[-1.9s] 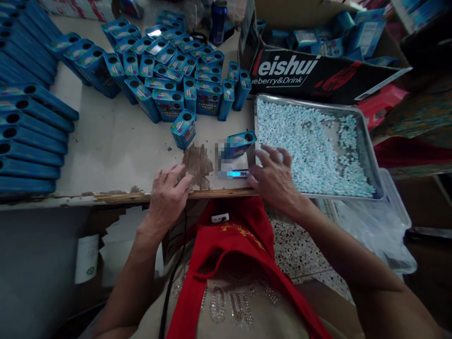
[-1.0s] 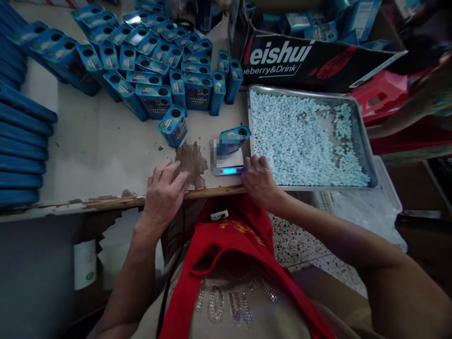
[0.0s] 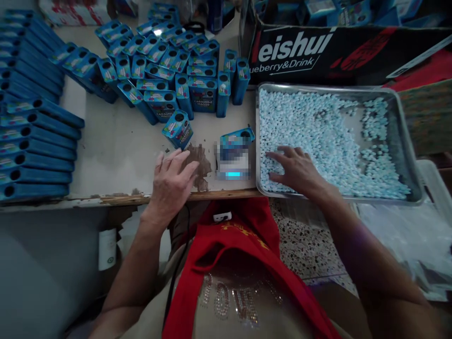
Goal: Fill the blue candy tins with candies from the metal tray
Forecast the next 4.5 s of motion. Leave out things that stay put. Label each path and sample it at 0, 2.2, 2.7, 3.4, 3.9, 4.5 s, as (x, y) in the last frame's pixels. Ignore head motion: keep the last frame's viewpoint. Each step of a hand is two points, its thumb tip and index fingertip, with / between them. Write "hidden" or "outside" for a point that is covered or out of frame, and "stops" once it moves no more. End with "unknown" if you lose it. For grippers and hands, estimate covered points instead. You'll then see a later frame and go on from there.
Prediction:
blue candy tin: (178, 129) (178, 129) (207, 132) (235, 148) stops
handful of pale blue candies: hidden hidden (309, 135) (284, 135) (267, 125) (259, 133)
left hand: (191, 173)/(199, 166) (90, 113)/(65, 101) (208, 139)/(205, 118) (194, 160)/(190, 143) (178, 162)/(172, 145) (174, 162)/(168, 148)

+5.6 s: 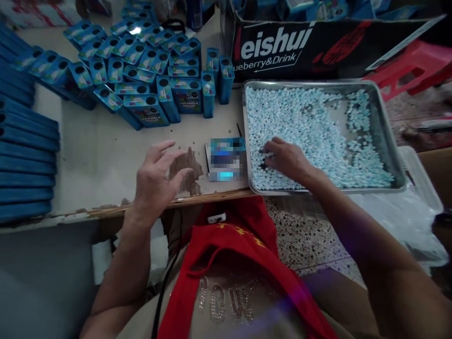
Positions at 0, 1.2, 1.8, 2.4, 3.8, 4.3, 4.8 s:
blue candy tin: (227, 150) (227, 150) (227, 150) (227, 150) outside (24, 104) hidden
blue candy tin: (208, 94) (208, 94) (208, 94) (208, 94) (200, 109) (228, 148) (225, 149)
handful of pale blue candies: (267, 154) (246, 140) hidden hidden hidden hidden hidden
left hand: (188, 167)/(184, 154) (211, 164)/(206, 140) (201, 168)/(198, 143) (204, 167)/(203, 142) outside (21, 93)/(19, 97) (79, 124)/(57, 102)
right hand: (268, 160)/(262, 155) (235, 150)/(231, 146) (235, 140)/(233, 142) (227, 147)/(233, 140) (205, 105)/(216, 107) (233, 148)/(232, 151) (268, 147)/(270, 145)

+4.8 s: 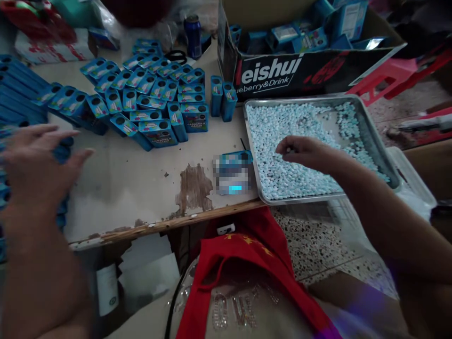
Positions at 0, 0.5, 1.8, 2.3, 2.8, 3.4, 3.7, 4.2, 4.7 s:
blue candy tin: (235, 164) (235, 164) (235, 160) (236, 161) (236, 161) (271, 143) (269, 146) (234, 165) (237, 167)
handful of pale blue candies: hidden hidden hidden (274, 161) (296, 144) (303, 130) (293, 132) (288, 154) hidden
left hand: (103, 151)/(82, 132) (198, 178)/(197, 163) (240, 152)/(240, 148) (212, 167)/(205, 153) (223, 175)/(218, 148) (274, 152)/(271, 136) (273, 154)/(268, 138) (238, 169)/(226, 158) (207, 179)/(196, 164)
right hand: (277, 160)/(278, 158) (269, 151)/(261, 155) (273, 158)/(268, 146) (275, 165)/(274, 162) (291, 131)/(284, 145) (278, 104)/(268, 106) (304, 96)/(290, 112) (284, 152)/(291, 142) (275, 163)/(282, 165)

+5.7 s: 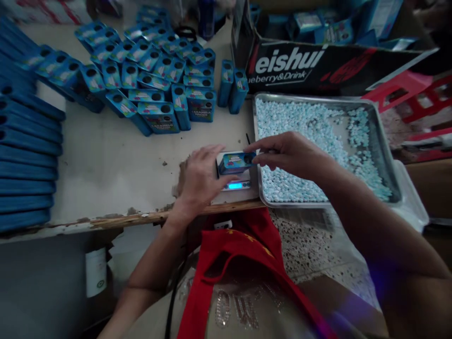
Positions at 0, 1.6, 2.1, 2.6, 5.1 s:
blue candy tin: (159, 118) (239, 170) (237, 165) stops
cluster of blue candy tins: (145, 73) (145, 73) (145, 73) (145, 73) (171, 107)
right hand: (252, 161)/(249, 156) (252, 181)/(240, 178) (245, 170)/(242, 173) (292, 171)/(286, 172) (280, 156)/(287, 162)

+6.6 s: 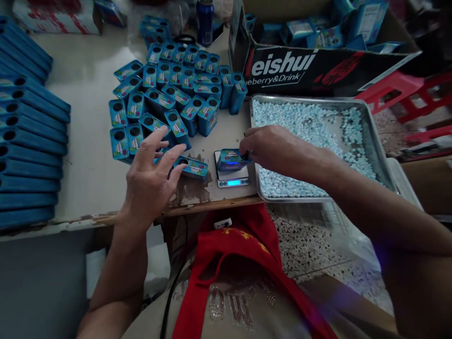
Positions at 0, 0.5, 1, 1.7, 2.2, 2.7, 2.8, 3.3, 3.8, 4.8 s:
handful of pale blue candies: hidden hidden (290, 152) (264, 135) (252, 143) (308, 149) (307, 154) hidden hidden hidden
left hand: (180, 163)/(186, 148) (186, 163)/(190, 152) (205, 162)/(210, 150) (211, 165)/(221, 149) (201, 164)/(208, 147) (224, 159)/(224, 152) (225, 158)/(225, 152) (228, 157)/(226, 156) (230, 157)/(225, 155) (216, 152)/(213, 152)
right hand: (248, 153)/(244, 162) (277, 174)/(269, 159) (290, 154)/(287, 152) (269, 103)/(240, 127) (256, 110)/(235, 136) (307, 127)/(310, 143) (298, 142)/(306, 149) (271, 149)/(269, 146) (260, 144)/(262, 146) (257, 146)/(246, 148)

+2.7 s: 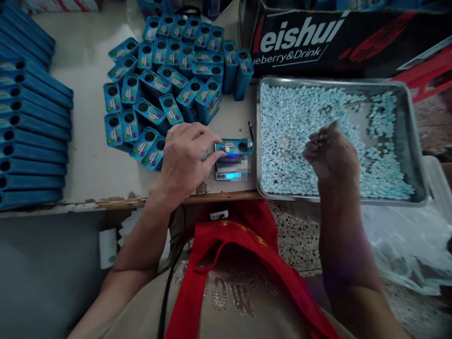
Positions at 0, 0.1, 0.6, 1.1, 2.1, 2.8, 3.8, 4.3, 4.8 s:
blue candy tin: (234, 150) (235, 151) (232, 149) (234, 150) (234, 149) (235, 149) (36, 76) outside outside
blue candy tin: (188, 160) (188, 160) (188, 160) (188, 160) (188, 160) (188, 160) (188, 160) (185, 163) (203, 158)
left hand: (220, 150)/(220, 143) (221, 149)/(221, 143) (224, 148)/(223, 148) (226, 149)/(221, 146) (210, 142)/(207, 143) (236, 155)/(239, 140) (44, 38)/(41, 62) (83, 127)/(84, 114) (86, 155)/(84, 140)
right hand: (319, 116)/(321, 135) (307, 133)/(317, 141) (272, 141)/(271, 137) (258, 135)/(262, 137) (256, 137)/(244, 139) (285, 123)/(286, 123) (261, 140)/(262, 143) (196, 151)/(178, 166) (215, 157)/(218, 161)

